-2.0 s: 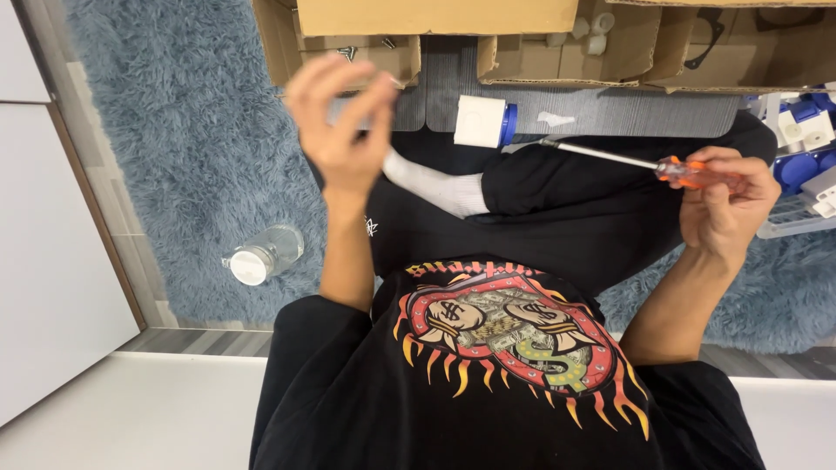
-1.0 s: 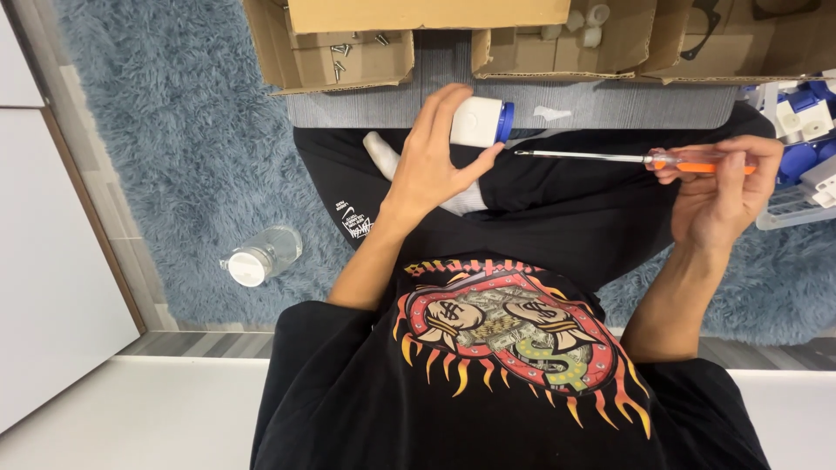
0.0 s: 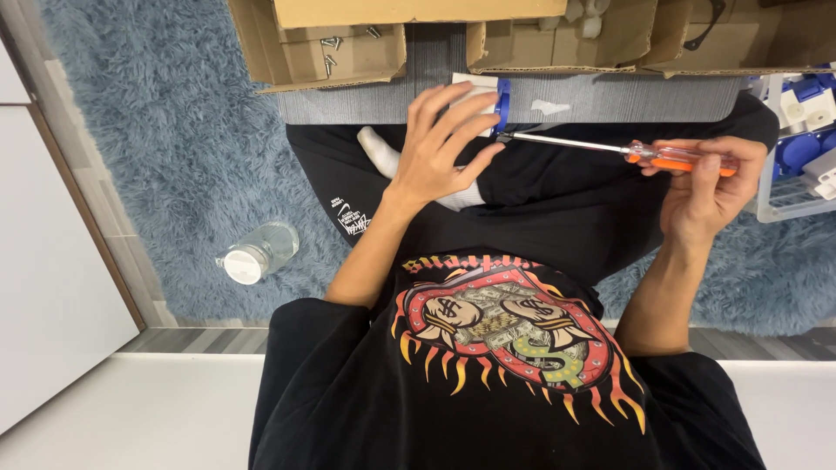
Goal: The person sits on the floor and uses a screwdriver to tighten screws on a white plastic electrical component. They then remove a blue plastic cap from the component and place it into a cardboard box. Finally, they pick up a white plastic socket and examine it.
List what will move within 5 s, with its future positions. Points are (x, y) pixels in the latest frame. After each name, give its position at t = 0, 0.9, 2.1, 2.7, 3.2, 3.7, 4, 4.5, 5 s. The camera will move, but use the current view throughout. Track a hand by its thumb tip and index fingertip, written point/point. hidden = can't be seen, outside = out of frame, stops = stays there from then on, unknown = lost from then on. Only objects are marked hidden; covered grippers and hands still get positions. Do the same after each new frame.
orange-handled screwdriver: (624, 150) (619, 145) (606, 151) (610, 145) (611, 148) (608, 152) (612, 148) (611, 151) (608, 143)
right hand: (712, 153)/(709, 147) (707, 141)/(703, 139) (664, 133)/(648, 139) (651, 166)/(673, 144) (659, 148)/(666, 142) (663, 134)/(656, 141) (656, 156)/(674, 140) (660, 135)/(659, 136) (648, 167)/(663, 127)

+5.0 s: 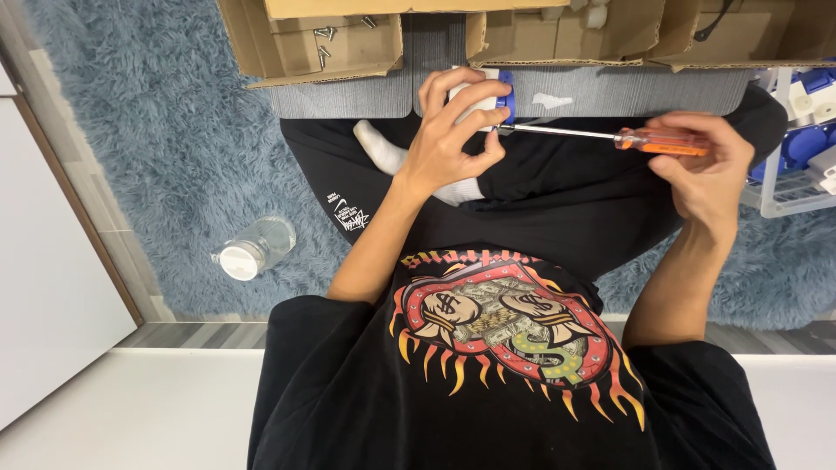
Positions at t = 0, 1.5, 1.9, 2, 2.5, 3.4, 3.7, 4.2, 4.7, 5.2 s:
orange-handled screwdriver: (611, 136) (507, 209) (444, 245) (445, 251) (469, 253) stops
blue socket cap with black insert: (506, 98) (503, 105) (503, 105) (503, 105) (512, 105) (555, 142) (537, 180) (542, 190) (463, 169) (477, 194)
black rubber gasket: hidden hidden hidden hidden hidden (547, 143) (526, 176) (547, 189) (644, 195) (676, 118)
small metal screw: (504, 127) (379, 82) hidden hidden hidden hidden hidden hidden hidden hidden
left hand: (491, 123)/(502, 117) (375, 83)/(369, 83) (371, 88)/(349, 87) (440, 124)/(414, 112) (494, 127)/(486, 104) (471, 153)/(466, 144) (487, 161)/(515, 151) (508, 195)/(521, 171) (430, 173)/(451, 146) (445, 208)/(467, 159)
right hand: (652, 161)/(669, 120) (545, 213)/(550, 198) (472, 252)/(467, 244) (471, 250)/(468, 241) (495, 134)/(518, 78) (535, 155)/(596, 86) (507, 208)/(536, 145) (550, 176)/(541, 178) (736, 182)/(708, 198) outside

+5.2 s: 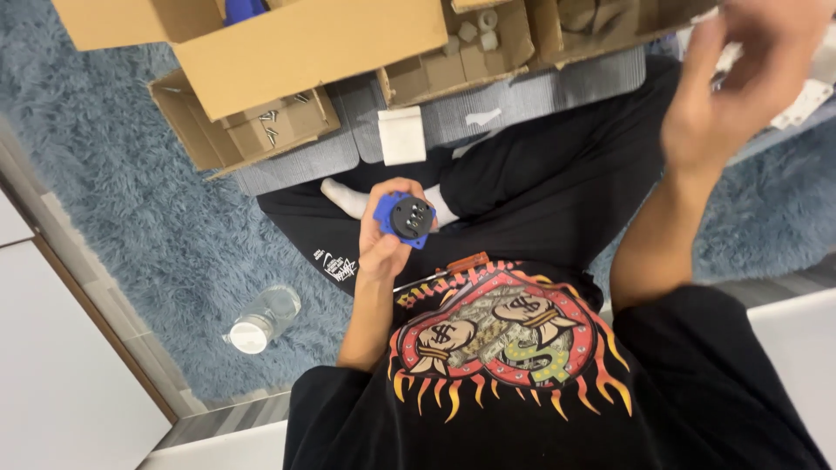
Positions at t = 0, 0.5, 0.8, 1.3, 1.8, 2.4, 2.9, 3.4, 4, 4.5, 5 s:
orange-handled screwdriver: (441, 270) (441, 270) (443, 254) (444, 228) (486, 196) (476, 207) (482, 204) (492, 202) stops
blue socket cap with black insert: (406, 218) (413, 203) (401, 211) (361, 206) (371, 216) (389, 212) (400, 213) (393, 215) stops
black rubber gasket: (577, 107) (580, 31) stops
left hand: (394, 237)/(407, 189) (422, 230)/(393, 195) (427, 223)/(418, 182) (390, 227)/(361, 160) (438, 211)/(386, 178) (427, 193)/(410, 181) (430, 195)/(421, 187) (431, 193)/(409, 186) (432, 196)/(423, 188) (432, 203)/(423, 198) (427, 193)/(422, 186)
right hand: (725, 13)/(725, 22) (432, 273)/(431, 268) (415, 284)/(424, 282) (463, 233)/(445, 226) (496, 194)/(481, 178) (474, 197)/(460, 193) (482, 195)/(460, 197) (482, 202)/(467, 188) (476, 199)/(465, 192) (472, 200)/(462, 196) (469, 200)/(465, 189)

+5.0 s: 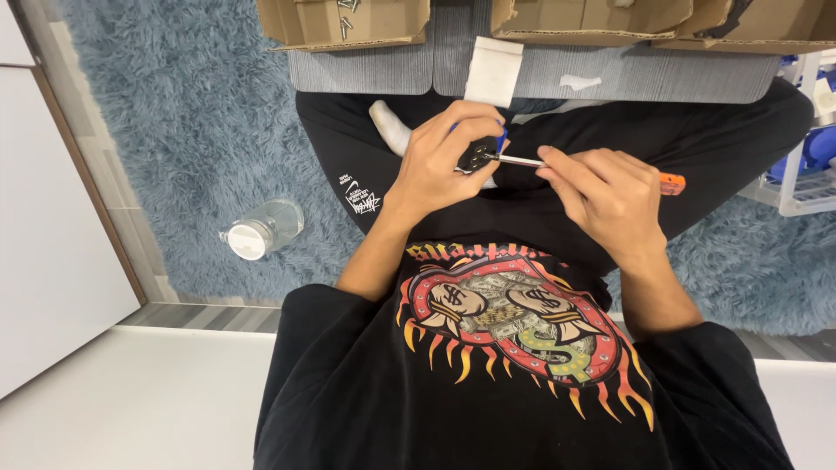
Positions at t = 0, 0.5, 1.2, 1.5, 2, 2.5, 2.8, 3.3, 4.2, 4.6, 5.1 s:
orange-handled screwdriver: (581, 170) (580, 168) (584, 165) (587, 165) (576, 171) (568, 178) (496, 220) (512, 253) stops
blue socket cap with black insert: (482, 151) (469, 145) (476, 147) (478, 147) (477, 152) (441, 127) (418, 116) (441, 123) (464, 141) (477, 146) (495, 164)
left hand: (502, 143)/(506, 132) (497, 135)/(491, 124) (499, 145)/(497, 125) (501, 148)/(497, 128) (500, 149)/(499, 136) (467, 112)/(459, 109) (466, 126)/(425, 95) (469, 140)/(451, 98) (450, 141)/(480, 111) (454, 136)/(498, 103) (470, 142)/(514, 113)
right hand: (545, 165)/(544, 152) (544, 163)/(542, 153) (544, 157)/(544, 151) (546, 153)/(544, 147) (539, 164)/(537, 157) (536, 177)/(531, 170) (502, 225)/(503, 218) outside/(650, 432) outside/(617, 448) (517, 272)/(540, 238) (485, 183)/(505, 138)

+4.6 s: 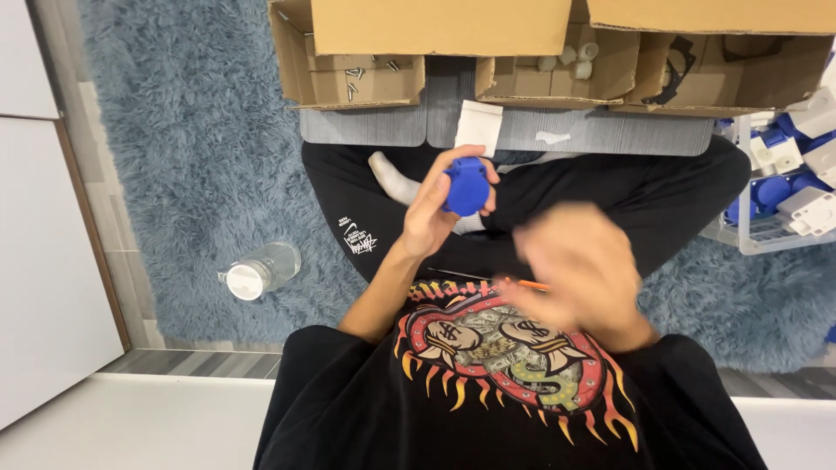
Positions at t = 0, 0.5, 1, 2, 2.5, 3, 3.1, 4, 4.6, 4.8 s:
blue socket cap with black insert: (465, 187) (481, 202) (495, 212) (484, 208) (487, 202) (492, 186) (493, 186) (496, 188) (489, 193) (488, 194)
left hand: (446, 178)/(482, 152) (459, 184)/(496, 160) (470, 190)/(506, 176) (475, 208)/(499, 166) (506, 233)/(496, 169) (496, 213)/(486, 154) (494, 205)/(488, 156) (493, 206)/(485, 156) (488, 203)/(488, 161) (494, 211)/(489, 167)
right hand: (504, 296)/(523, 265) (473, 218)/(489, 179) (511, 237)/(520, 173) (471, 226)/(498, 186) (513, 208)/(517, 163) (509, 200)/(512, 173) (507, 203)/(511, 174) (515, 202)/(522, 173) (507, 204)/(510, 184) (515, 203)/(513, 174)

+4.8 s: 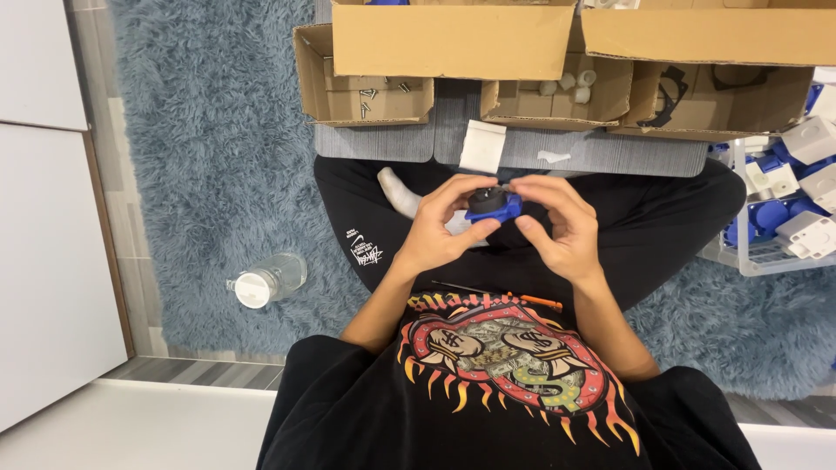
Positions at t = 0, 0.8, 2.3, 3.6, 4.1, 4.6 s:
blue socket cap with black insert: (492, 205) (498, 204) (501, 204) (454, 78) hidden hidden
left hand: (498, 221)/(494, 180) (501, 228)/(494, 177) (501, 227)/(492, 176) (464, 106)/(444, 57) (481, 38)/(457, 37) (499, 177)/(476, 127)

